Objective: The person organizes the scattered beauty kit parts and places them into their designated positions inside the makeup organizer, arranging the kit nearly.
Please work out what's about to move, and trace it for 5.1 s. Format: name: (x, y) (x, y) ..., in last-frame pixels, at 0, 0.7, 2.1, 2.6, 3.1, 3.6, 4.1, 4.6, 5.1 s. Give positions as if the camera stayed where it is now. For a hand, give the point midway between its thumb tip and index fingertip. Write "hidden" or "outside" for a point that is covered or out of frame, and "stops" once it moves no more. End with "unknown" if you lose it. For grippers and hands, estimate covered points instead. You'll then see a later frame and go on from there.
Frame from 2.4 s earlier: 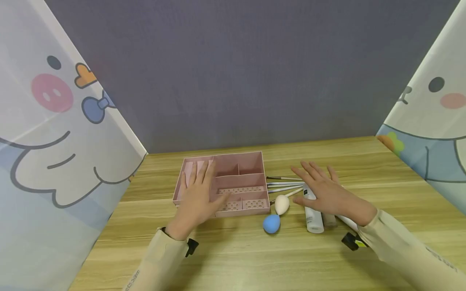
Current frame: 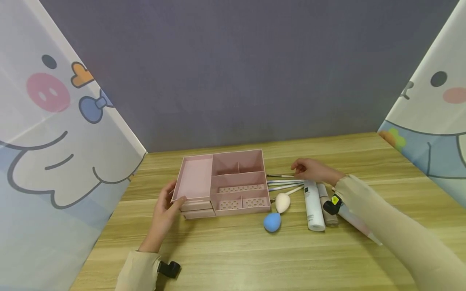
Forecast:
thin cream makeup brush with dark tip: (288, 176) (290, 177) (289, 173) (291, 163) (293, 160) (288, 157) (281, 158) (267, 161) (252, 166)
right hand: (295, 175) (296, 178) (297, 177) (296, 168) (297, 164) (290, 162) (282, 163) (268, 169) (252, 174)

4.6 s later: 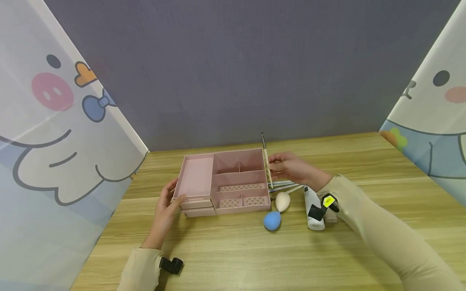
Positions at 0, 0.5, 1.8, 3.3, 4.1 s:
thin cream makeup brush with dark tip: (267, 160) (253, 165) (219, 177) (196, 165) (193, 172)
right hand: (268, 168) (253, 172) (217, 184) (192, 171) (189, 179)

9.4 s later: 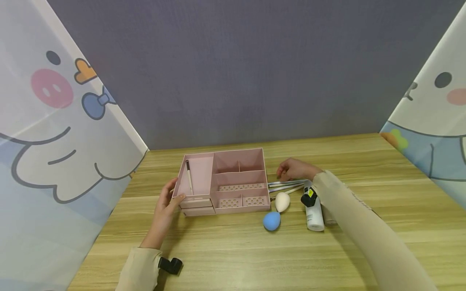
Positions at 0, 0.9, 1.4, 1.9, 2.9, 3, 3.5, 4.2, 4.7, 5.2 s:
pale blue-white makeup brush: (288, 182) (287, 180) (286, 179) (285, 178) (284, 162) (284, 161) (283, 160) (277, 162) (271, 164) (264, 165)
right hand: (280, 181) (281, 183) (281, 183) (281, 180) (281, 158) (281, 157) (282, 155) (277, 155) (271, 157) (263, 157)

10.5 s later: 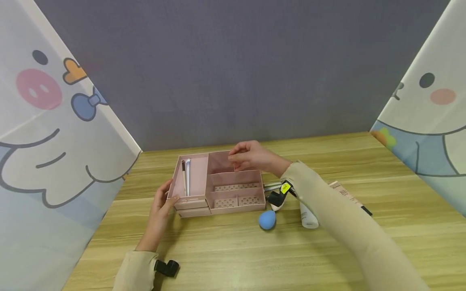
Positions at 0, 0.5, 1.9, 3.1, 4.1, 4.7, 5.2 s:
white makeup brush with brown bristles: (284, 182) (284, 182) (284, 182) (281, 181) (282, 168) (280, 161) (279, 159)
right hand: (228, 159) (253, 156) (272, 177) (274, 186) (274, 168) (276, 154) (279, 149)

